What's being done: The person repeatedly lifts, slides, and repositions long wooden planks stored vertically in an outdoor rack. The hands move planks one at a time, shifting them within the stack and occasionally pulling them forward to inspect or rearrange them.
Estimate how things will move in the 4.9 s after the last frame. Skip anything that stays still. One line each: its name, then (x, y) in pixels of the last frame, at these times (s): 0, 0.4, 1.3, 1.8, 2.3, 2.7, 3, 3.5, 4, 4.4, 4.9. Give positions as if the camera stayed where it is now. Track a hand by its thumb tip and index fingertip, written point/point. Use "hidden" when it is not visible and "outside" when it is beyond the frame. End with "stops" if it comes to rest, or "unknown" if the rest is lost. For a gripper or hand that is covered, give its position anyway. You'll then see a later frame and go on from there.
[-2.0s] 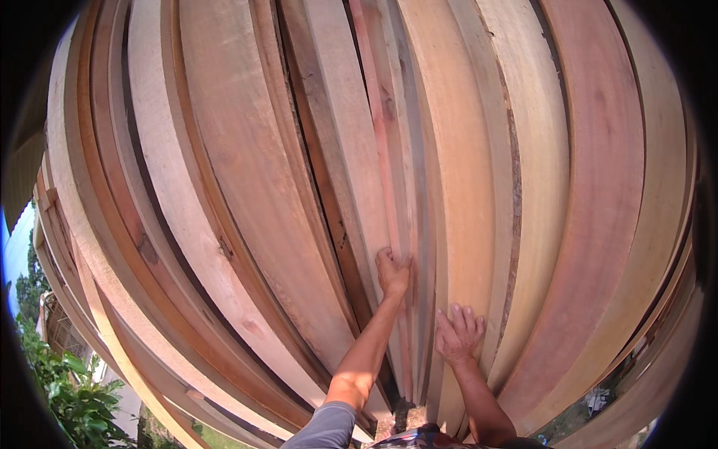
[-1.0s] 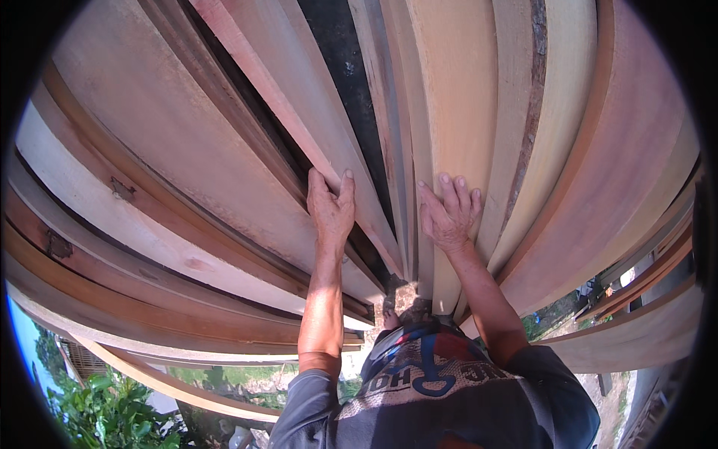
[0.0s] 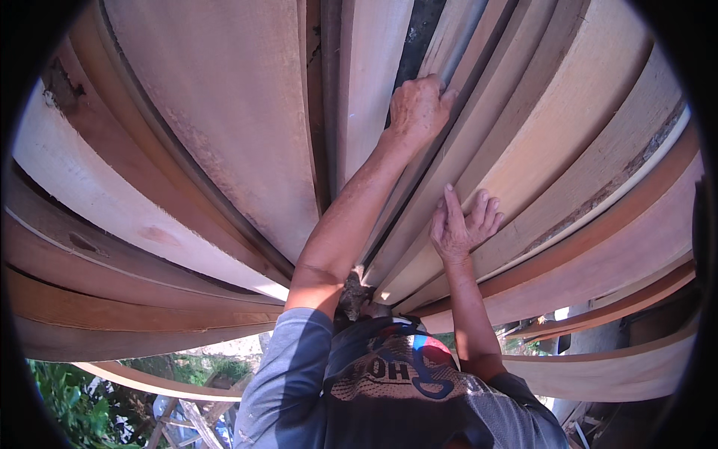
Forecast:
narrow rough-sawn tan plank: (471, 62) (471, 62) outside (338, 112) (317, 207) (136, 410) outside outside outside (96, 425) (64, 367)
streaked grey-white plank: (440, 67) (432, 74) (399, 172) stops
left hand: (449, 101)/(436, 93) (444, 112)/(428, 106) (333, 104)/(363, 115) (344, 142)/(365, 135) (309, 226)/(305, 203) unknown
right hand: (448, 203)/(447, 186) (447, 204)/(446, 187) (437, 201)/(437, 185) (436, 200)/(435, 182) (439, 194)/(437, 179) (441, 183)/(441, 170) (443, 175)/(443, 163) (446, 172)/(448, 159) (448, 177)/(451, 161) (448, 187)/(450, 173) (445, 195)/(447, 181)

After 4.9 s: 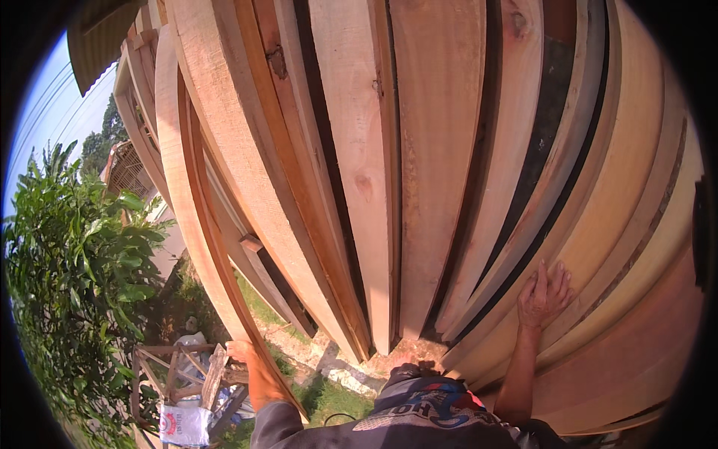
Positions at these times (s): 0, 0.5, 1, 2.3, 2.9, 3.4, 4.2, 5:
pink plank with a knot: (510, 146) (510, 146) (515, 110) (551, 213) stops
narrow rough-sawn tan plank: (193, 213) (207, 205) stops
thick pale pinkish-grey plank: hidden hidden hidden (536, 85) (541, 176) stops
weathered grey-brown plank: hidden hidden hidden (499, 50) (493, 121) (488, 151) (502, 175) (482, 136)
left hand: (230, 342)/(236, 347) (435, 311)/(437, 307) (507, 186)/(484, 160) (518, 173)/(503, 164) (506, 167)/(496, 160) (492, 166)/(475, 150) (514, 189)/(501, 155) (493, 187)/(486, 167)

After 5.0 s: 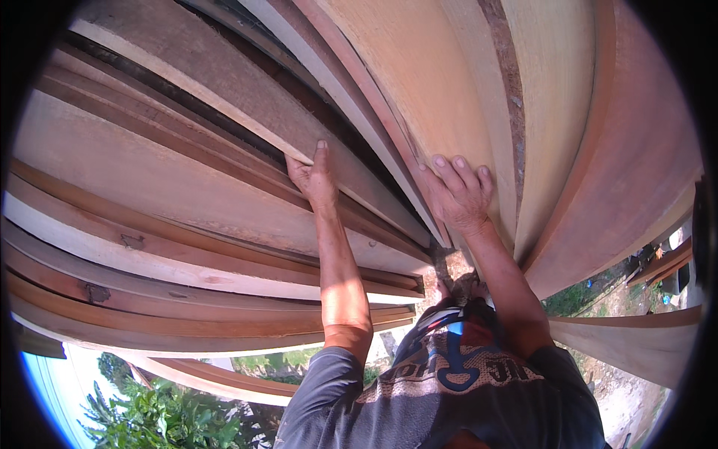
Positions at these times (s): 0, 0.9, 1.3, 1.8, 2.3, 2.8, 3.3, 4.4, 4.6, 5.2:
weathered grey-brown plank: (269, 112) (266, 102) (249, 76) (221, 57) (214, 52) stops
brown plank with dark bark edge: (208, 112) (208, 112) (208, 112) (208, 112) (208, 112) (208, 112) (208, 112) (202, 113) (225, 97) (237, 87)
bunch of wide pinkish-brown planks: (179, 180) (179, 180) (179, 180) (179, 180) (140, 161) (151, 173) (182, 187) (147, 193) (149, 201) (159, 200)
left hand: (320, 141)/(300, 130) (278, 131)/(304, 135) (272, 118)/(289, 113) (302, 120)/(283, 118) (316, 190)/(304, 178) (310, 190)/(304, 189) (312, 189)/(302, 191) (319, 210)/(306, 198) stops

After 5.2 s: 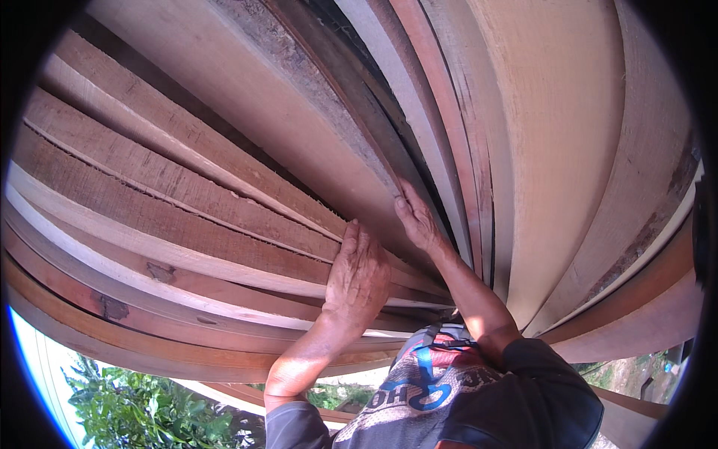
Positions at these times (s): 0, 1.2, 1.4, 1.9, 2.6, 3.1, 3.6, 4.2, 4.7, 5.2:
weathered grey-brown plank: (293, 55) (293, 55) (293, 55) (293, 55) (293, 55) (292, 72) (352, 90) (329, 97) (369, 115) (366, 122)
brown plank with dark bark edge: (309, 101) (229, 88) (235, 100) hidden hidden hidden hidden hidden hidden hidden
bunch of wide pinkish-brown planks: (196, 213) (161, 194) (168, 194) (180, 155) (190, 171) (185, 181) (199, 192) (208, 184) (236, 181) (231, 107)
left hand: (378, 262)/(370, 240) (382, 265)/(371, 249) (387, 254)/(376, 242) (396, 236)/(384, 229) (405, 213)/(391, 177) (407, 217)/(393, 180) (405, 228)/(385, 221) (408, 219)/(388, 206) (409, 210)/(396, 211) (418, 185)/(412, 158)
right hand: (399, 199)/(393, 176) (363, 221)/(353, 199) (362, 222)/(354, 196) (371, 220)/(362, 200) (382, 169)/(394, 138) (368, 168)/(392, 138) (395, 180)/(410, 159) (380, 180)/(395, 157) (407, 191)/(409, 177) (540, 284)/(562, 252)

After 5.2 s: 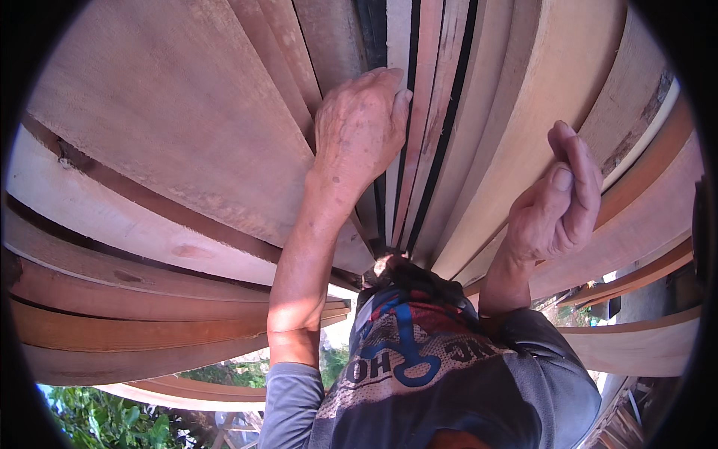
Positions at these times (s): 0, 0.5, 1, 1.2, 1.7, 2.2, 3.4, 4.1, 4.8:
pink plank with a knot: (424, 90) (424, 90) (424, 90) (424, 90) (424, 90) (423, 69) (379, 78) outside outside
streaked grey-white plank: (444, 90) (444, 90) (444, 90) (444, 90) (444, 90) (444, 90) (444, 90) outside outside
thick pale pinkish-grey plank: (397, 62) (397, 58) outside outside (325, 57) stops
left hand: (404, 96)/(397, 73) (401, 85)/(372, 63) (406, 85)/(380, 65) (381, 98)/(350, 80) (426, 93)/(399, 66) (435, 53)/(422, 46) (396, 99)/(374, 84) (441, 75)/(408, 41) (422, 85)/(400, 80)
right hand: (554, 167)/(574, 134) (492, 113)/(510, 73) (499, 120)/(506, 80) (500, 120)/(507, 80) (502, 119)/(510, 79) (500, 118)/(512, 77) (495, 114)/(495, 72) (490, 120)/(495, 80) (487, 122)/(490, 82)

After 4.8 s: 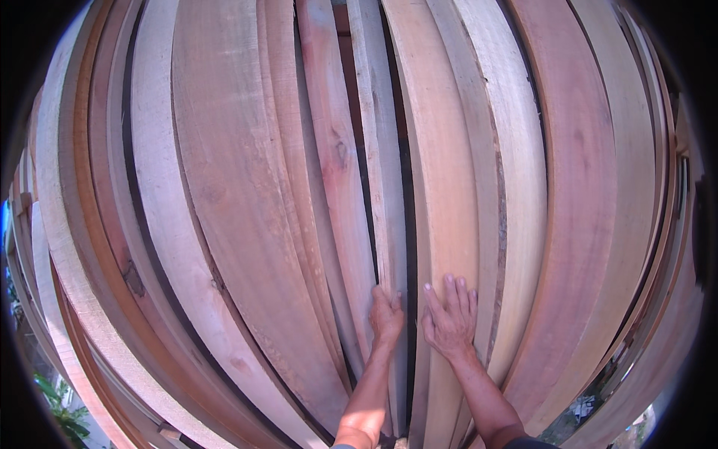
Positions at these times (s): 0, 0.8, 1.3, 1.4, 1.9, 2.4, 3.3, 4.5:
streaked grey-white plank: (384, 191) (353, 283) (352, 306) (355, 309) (365, 327) (369, 319) (362, 292) (362, 292)
bunch of wide pinkish-brown planks: (247, 213) (247, 213) (247, 213) (247, 213) (247, 213) (247, 213) (247, 213) (273, 287)
left hand: (396, 295)/(382, 293) (374, 319)/(358, 314) (381, 320)/(358, 307) (381, 320)/(357, 306) (373, 317)/(357, 313) (366, 315)/(351, 310) (262, 347)/(203, 343) (269, 349)/(211, 342)
right hand: (433, 312)/(427, 286) (438, 307)/(431, 282) (443, 304)/(437, 280) (441, 303)/(434, 279) (441, 306)/(431, 277) (418, 401)/(416, 381) (356, 410)/(349, 396) (311, 350)/(332, 320)

